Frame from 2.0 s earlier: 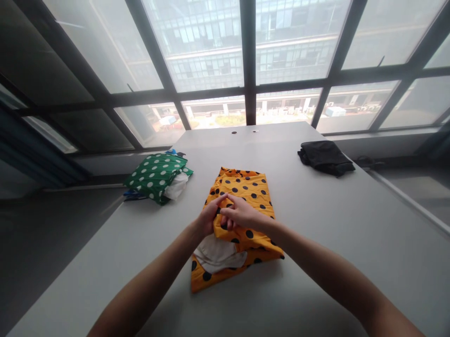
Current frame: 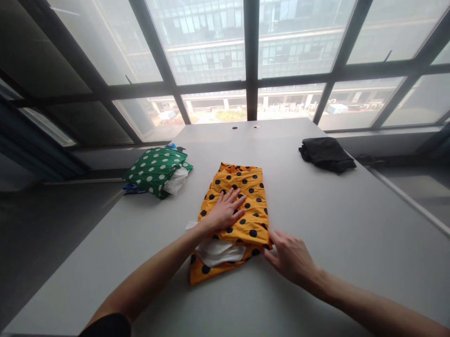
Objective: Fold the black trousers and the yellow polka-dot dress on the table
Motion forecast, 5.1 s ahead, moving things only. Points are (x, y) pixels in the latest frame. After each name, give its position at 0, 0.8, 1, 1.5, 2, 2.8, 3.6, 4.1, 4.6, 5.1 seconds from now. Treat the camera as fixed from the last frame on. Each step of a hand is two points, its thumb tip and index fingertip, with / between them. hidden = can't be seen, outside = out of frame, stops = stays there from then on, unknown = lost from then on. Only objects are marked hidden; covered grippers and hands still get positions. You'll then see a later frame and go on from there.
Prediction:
left hand: (245, 210)/(247, 196) (264, 186)/(266, 178) (264, 186)/(268, 178) (239, 204)/(244, 192) (231, 191)/(230, 180) (239, 209)/(244, 199) (235, 208)/(242, 198) (235, 204)/(240, 196) (196, 229)/(194, 225) (211, 232)/(210, 235)
right hand: (267, 249)/(271, 248) (271, 261)/(268, 264) (268, 251)/(273, 260) (243, 213)/(244, 197) (234, 226)/(235, 206) (238, 233)/(238, 209) (231, 256)/(224, 228) (231, 267)/(224, 235) (231, 262)/(224, 234) (230, 259)/(224, 234)

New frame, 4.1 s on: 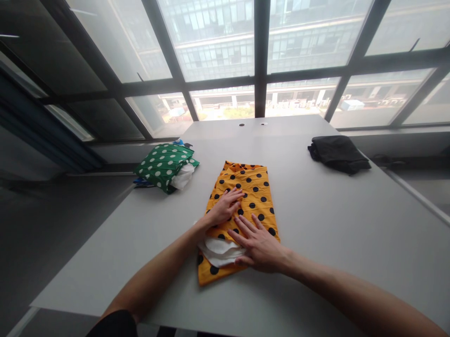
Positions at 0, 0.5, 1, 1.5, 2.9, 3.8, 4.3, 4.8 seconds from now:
left hand: (239, 201)/(245, 194) (200, 225)/(199, 221) (214, 228)/(213, 231) (218, 236)/(222, 227) (225, 214)/(229, 198) (252, 234)/(258, 215) stops
right hand: (234, 264)/(228, 232) (233, 258)/(228, 231) (233, 256)/(228, 230) (233, 253)/(227, 227) (237, 231)/(232, 213) (260, 167)/(261, 166) (255, 169)/(253, 166) (255, 172)/(254, 169)

